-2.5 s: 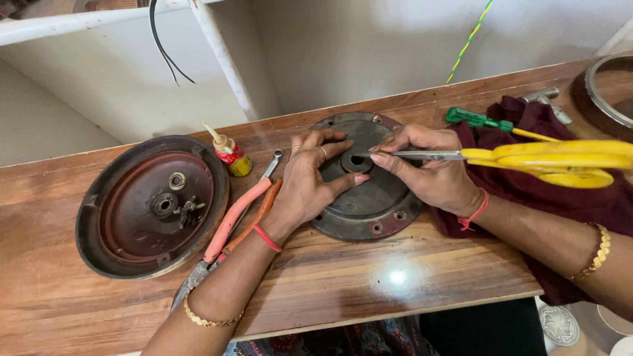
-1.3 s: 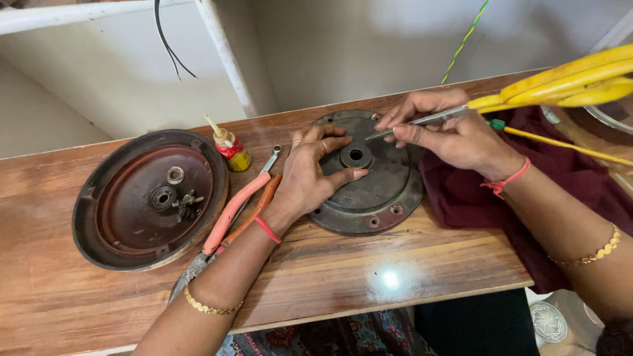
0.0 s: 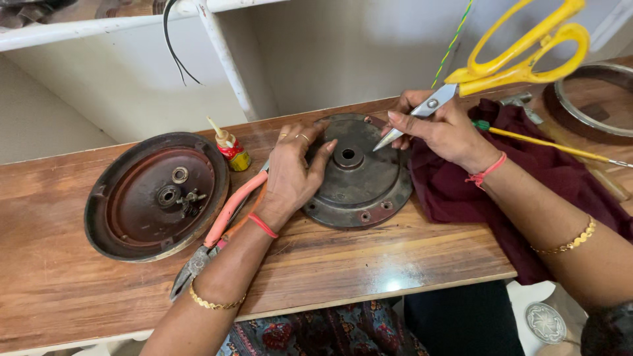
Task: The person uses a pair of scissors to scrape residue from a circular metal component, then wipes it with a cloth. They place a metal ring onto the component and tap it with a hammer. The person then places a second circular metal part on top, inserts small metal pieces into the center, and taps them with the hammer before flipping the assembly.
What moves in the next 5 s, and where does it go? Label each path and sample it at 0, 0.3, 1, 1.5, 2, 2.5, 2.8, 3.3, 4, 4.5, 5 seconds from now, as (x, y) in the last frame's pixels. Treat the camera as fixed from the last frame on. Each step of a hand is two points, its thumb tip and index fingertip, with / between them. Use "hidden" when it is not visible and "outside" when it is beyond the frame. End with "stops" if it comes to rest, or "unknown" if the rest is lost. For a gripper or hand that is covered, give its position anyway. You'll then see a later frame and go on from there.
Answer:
yellow-handled scissors: (480, 79) (515, 65) (511, 68) (493, 101) (486, 111) (490, 115) (491, 108) (487, 108) (459, 129) (470, 122) (474, 126)
left hand: (332, 145)/(326, 124) (329, 146)/(323, 123) (323, 146)/(325, 126) (308, 139)/(304, 106) (315, 148)/(315, 122) (319, 147)/(319, 126) (319, 147)/(319, 126) (319, 146)/(320, 124) (321, 147)/(321, 125) stops
right hand: (393, 116)/(396, 126) (426, 107)/(434, 116) (425, 104)/(424, 111) (417, 112)/(414, 115) (416, 113)/(413, 123) (412, 116)/(412, 123) (411, 115)/(414, 123) (408, 114)/(408, 121) (388, 116)/(382, 110) (392, 118)/(385, 119) (396, 122)/(392, 122)

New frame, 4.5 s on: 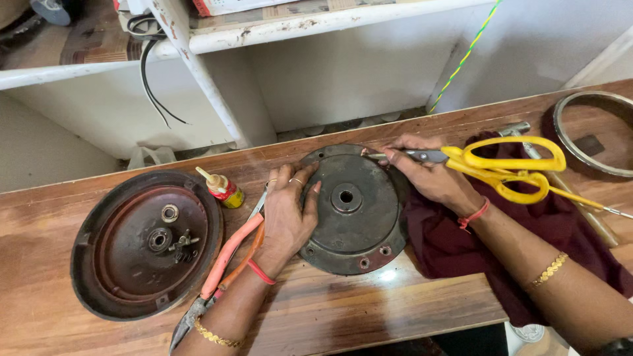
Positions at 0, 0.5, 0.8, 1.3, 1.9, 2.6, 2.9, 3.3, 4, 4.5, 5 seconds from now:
yellow-handled scissors: (465, 161) (468, 165) (478, 166) (473, 160) (494, 144) (481, 124) (486, 128) (519, 119) (500, 140) (512, 147) (462, 190)
left hand: (315, 186)/(313, 165) (317, 187)/(315, 164) (316, 187)/(314, 163) (316, 185)/(314, 163) (316, 185)/(316, 163) (365, 216)/(362, 179) (359, 201)/(333, 159) (352, 192)/(336, 159) (334, 176)/(322, 153) (323, 172)/(323, 151) (325, 175)/(322, 152)
right hand: (385, 154)/(378, 152) (390, 157)/(385, 156) (391, 154)/(386, 156) (392, 158)/(393, 159) (414, 155)/(409, 156) (442, 186)/(436, 193) (443, 186)/(435, 193) (440, 142)/(437, 146) (413, 179)/(423, 180) (414, 157)/(417, 161) (373, 190)/(371, 179)

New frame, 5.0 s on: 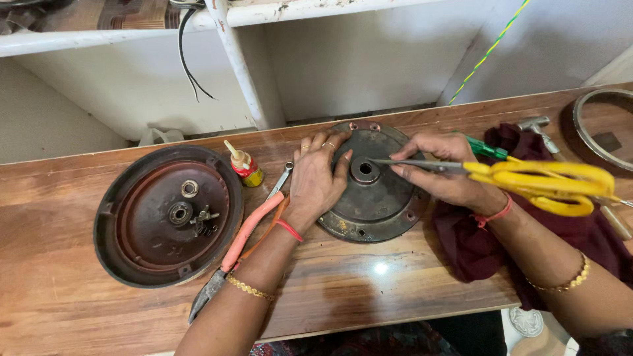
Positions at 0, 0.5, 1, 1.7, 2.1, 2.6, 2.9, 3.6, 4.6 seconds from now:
yellow-handled scissors: (489, 173) (484, 176) (479, 181) (482, 155) (477, 167) (479, 150) (471, 125) (466, 208) (429, 250)
left hand: (348, 156)/(347, 134) (362, 165)/(362, 138) (366, 168)/(368, 162) (355, 183)/(361, 138) (360, 187)/(360, 140) stops
right hand: (398, 171)/(397, 161) (390, 176)/(395, 164) (390, 188)/(383, 171) (394, 161)/(398, 164) (388, 165)/(393, 167) (393, 161)/(392, 162) (395, 157)/(390, 158) (389, 179)/(398, 178) (381, 193)/(382, 189)

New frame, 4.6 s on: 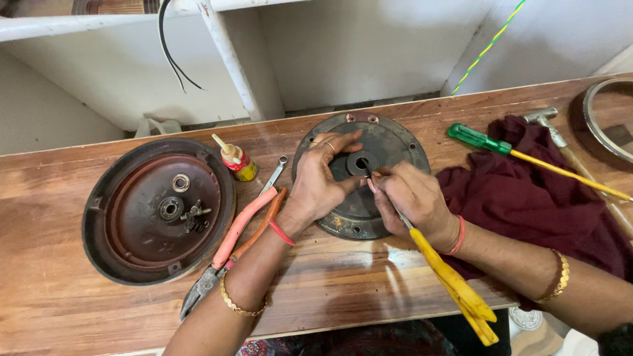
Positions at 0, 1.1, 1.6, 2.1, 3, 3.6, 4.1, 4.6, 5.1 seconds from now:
yellow-handled scissors: (427, 249) (484, 178) (445, 233) (478, 176) (447, 234) (481, 181) (434, 236) (403, 255) (472, 173)
right hand: (379, 189)/(379, 185) (389, 167)/(396, 166) (378, 184)/(383, 179) (382, 168)/(390, 164) (380, 184)/(383, 178) (384, 172)/(385, 165) (372, 186)/(379, 180) (368, 190)/(372, 189) (377, 171)/(386, 164)

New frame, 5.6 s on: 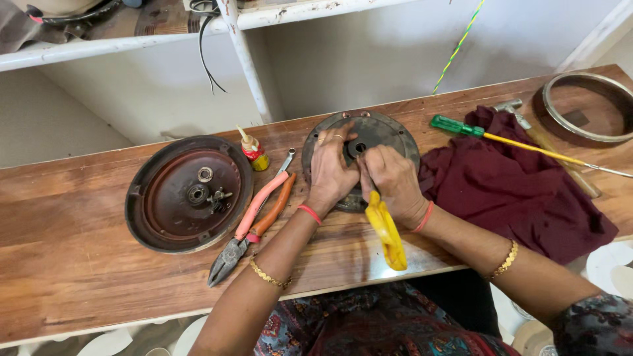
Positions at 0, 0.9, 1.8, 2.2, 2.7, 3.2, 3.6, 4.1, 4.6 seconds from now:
yellow-handled scissors: (378, 212) (465, 163) (455, 174) (465, 144) (457, 171) (435, 200) (465, 150) (399, 216) (462, 120)
left hand: (360, 158)/(353, 121) (376, 171)/(371, 140) (378, 168)/(359, 144) (377, 172)/(362, 144) (374, 169)/(359, 144) (373, 169)/(361, 143) (377, 171)/(363, 145) (365, 169)/(360, 145) (370, 170)/(357, 145)
right hand: (362, 169)/(369, 165) (392, 152)/(397, 152) (386, 156)/(390, 155) (391, 150)/(392, 147) (384, 162)/(387, 158) (381, 162)/(388, 161) (392, 159)/(397, 155) (375, 170)/(381, 166) (389, 141)/(395, 146)

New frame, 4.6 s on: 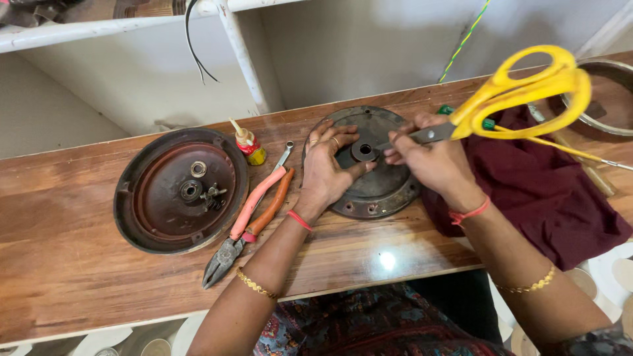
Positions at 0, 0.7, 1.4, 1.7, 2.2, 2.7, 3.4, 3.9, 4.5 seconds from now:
yellow-handled scissors: (470, 117) (463, 149) (481, 90) (507, 105) (476, 143) stops
dark gray round metal cover with center hub: (366, 160) (366, 161) (366, 160) (366, 160) (364, 161) (364, 159) (374, 146) (359, 152) (349, 145)
left hand: (369, 168)/(356, 140) (371, 168)/(357, 140) (370, 167)/(357, 140) (371, 163)/(355, 139) (327, 140)/(314, 128) (328, 135)/(312, 127) (317, 113)/(313, 92) (315, 150)/(323, 147) (311, 162)/(320, 133)
right hand: (390, 138)/(397, 143) (385, 144)/(390, 145) (407, 133)/(409, 130) (466, 156)/(491, 162) (459, 170)/(498, 154) (372, 139)/(390, 110) (409, 109)/(414, 100) (400, 149)/(395, 129) (392, 163)/(365, 141)

